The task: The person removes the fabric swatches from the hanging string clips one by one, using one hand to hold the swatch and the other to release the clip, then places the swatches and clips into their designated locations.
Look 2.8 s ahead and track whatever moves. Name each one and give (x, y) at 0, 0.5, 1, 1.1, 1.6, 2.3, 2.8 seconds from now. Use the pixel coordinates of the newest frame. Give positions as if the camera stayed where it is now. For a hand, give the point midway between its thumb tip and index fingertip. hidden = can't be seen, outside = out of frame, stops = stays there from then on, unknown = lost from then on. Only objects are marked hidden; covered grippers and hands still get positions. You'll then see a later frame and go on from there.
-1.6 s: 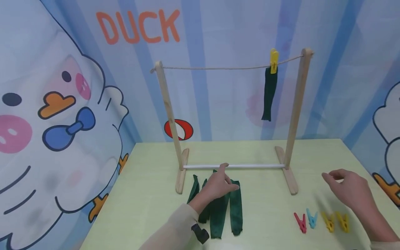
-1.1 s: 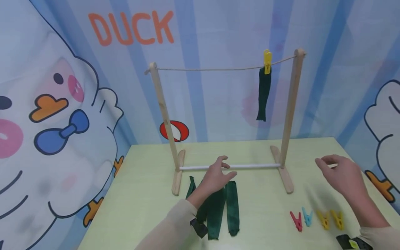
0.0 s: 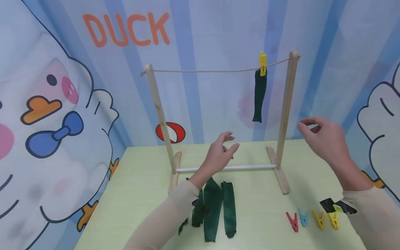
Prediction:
left hand: (233, 137) (236, 131) (238, 124) (238, 123) (243, 119) (250, 112) (251, 111)
right hand: (291, 124) (282, 106) (276, 87) (275, 85) (269, 73) (264, 63) (261, 58)

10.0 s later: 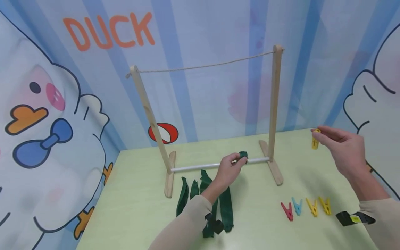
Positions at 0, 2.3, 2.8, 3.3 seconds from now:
dark green fabric strip: (243, 157) (243, 196) (243, 198) hidden
left hand: (243, 156) (242, 206) (241, 210) unknown

